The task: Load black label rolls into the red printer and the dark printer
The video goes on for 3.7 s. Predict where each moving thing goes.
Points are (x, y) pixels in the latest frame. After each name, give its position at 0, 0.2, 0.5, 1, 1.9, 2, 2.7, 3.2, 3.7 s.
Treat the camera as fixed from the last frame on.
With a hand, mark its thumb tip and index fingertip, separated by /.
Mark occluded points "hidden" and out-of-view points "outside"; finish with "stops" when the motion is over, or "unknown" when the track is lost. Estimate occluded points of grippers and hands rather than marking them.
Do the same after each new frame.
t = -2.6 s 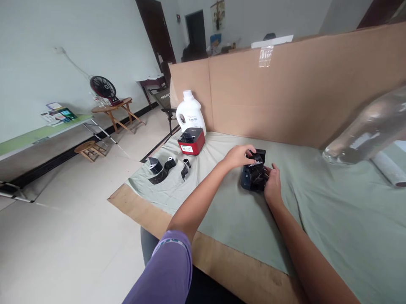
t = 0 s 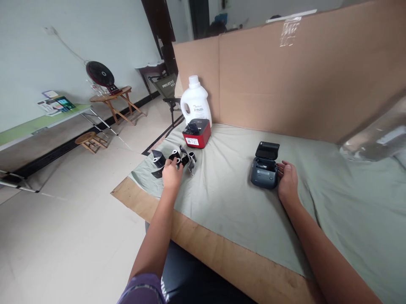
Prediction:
small black label roll: (192, 158) (192, 158) (193, 155) (263, 163) (259, 157) (263, 158) (264, 167) hidden hidden
left hand: (180, 164)/(177, 158) (178, 161)/(177, 155) (195, 156)/(191, 156) (255, 168)/(259, 162) (258, 164)/(254, 167) (261, 171)/(257, 175) (262, 175)/(260, 182) (264, 180)/(259, 186) (260, 166)/(254, 169)
right hand: (289, 163)/(280, 162) (289, 163)/(281, 162) (288, 164)/(280, 162) (262, 166)/(260, 159) (264, 156)/(258, 154) (268, 157)/(262, 154) (270, 155)/(272, 150) (272, 167)/(269, 164) (270, 167)/(269, 160)

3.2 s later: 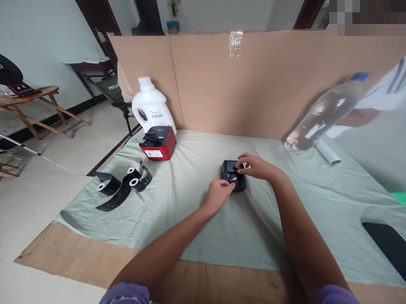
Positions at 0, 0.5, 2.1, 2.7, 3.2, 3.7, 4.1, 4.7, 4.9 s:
dark label printer: (233, 176) (233, 176) hidden (315, 168) stops
red label printer: (159, 144) (159, 144) (159, 144) (155, 143) (166, 142) (222, 165) (231, 172) stops
left hand: (235, 184)/(231, 192) (229, 170)/(224, 174) (233, 157)/(235, 151) (144, 142)/(147, 140) (156, 139)/(161, 139) (208, 170)/(207, 158) (217, 179)/(214, 166) (218, 183)/(214, 168) (219, 186)/(212, 169)

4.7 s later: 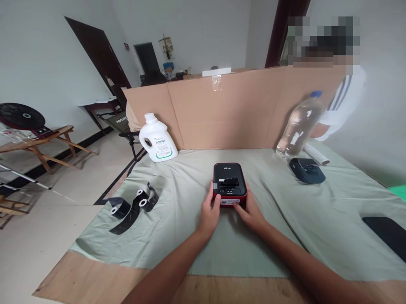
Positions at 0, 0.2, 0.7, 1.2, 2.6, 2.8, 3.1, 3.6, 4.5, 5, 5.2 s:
black label roll: hidden hidden hidden hidden hidden (230, 185) (230, 182) (229, 176) (156, 201) stops
wide black label roll: (140, 197) (140, 197) (140, 197) (140, 197) (140, 197) (140, 197) (140, 197) (140, 197) (134, 195) (131, 194) (130, 194)
left hand: (217, 194)/(213, 181) (219, 196)/(211, 182) (221, 201)/(213, 184) (214, 201)/(219, 188) (213, 182)/(218, 168) (217, 164)/(219, 154) (228, 174)/(231, 175) (230, 176)/(231, 173) (147, 203)/(140, 194) (136, 193)/(137, 186) (131, 187)/(130, 178)

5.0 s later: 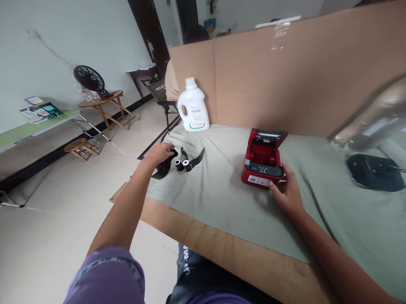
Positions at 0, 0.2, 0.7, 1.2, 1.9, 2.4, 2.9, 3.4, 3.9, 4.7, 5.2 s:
red label printer: (263, 164) (264, 165) (264, 165) (264, 165) (264, 165) (265, 163) (263, 166) (263, 165) (264, 166) (237, 138) (199, 136)
wide black label roll: (170, 154) (173, 152) (260, 158) (261, 159) (263, 166) (265, 166) hidden hidden hidden hidden hidden
left hand: (174, 154)/(175, 149) (175, 146)/(173, 139) (261, 152)/(258, 146) (262, 154)/(260, 148) (267, 177)/(258, 158) (267, 181)/(269, 173) (253, 160)/(252, 158) (250, 161)/(249, 156) (250, 160)/(249, 156) (227, 132)/(232, 127) (192, 131)/(194, 133)
right hand: (270, 182)/(282, 163) (269, 181)/(275, 164) (269, 158)/(259, 153) (271, 161)/(261, 153) (266, 159)/(262, 159) (287, 139)/(284, 140) (281, 165)/(282, 153) (280, 166)/(280, 153) (284, 166)/(279, 157) (235, 153)/(243, 135) unknown

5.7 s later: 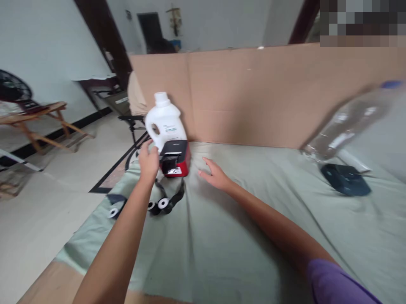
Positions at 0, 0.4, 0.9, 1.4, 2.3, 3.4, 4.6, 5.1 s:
dark label printer: (345, 180) (339, 178) (323, 178) (306, 178) (254, 188) (254, 194) stops
left hand: (157, 149)/(159, 145) (249, 232)/(253, 215) (247, 230)/(250, 213) unknown
right hand: (199, 172)/(200, 157) (337, 181)/(360, 174) unknown

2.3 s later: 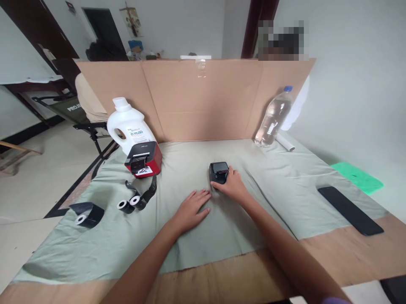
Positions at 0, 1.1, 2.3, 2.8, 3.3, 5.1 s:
left hand: (208, 209)/(212, 195) (208, 183)/(209, 172) (207, 183)/(209, 172) (207, 184)/(209, 173) (205, 186)/(209, 176) unknown
right hand: (212, 183)/(227, 168) (220, 188)/(228, 166) stops

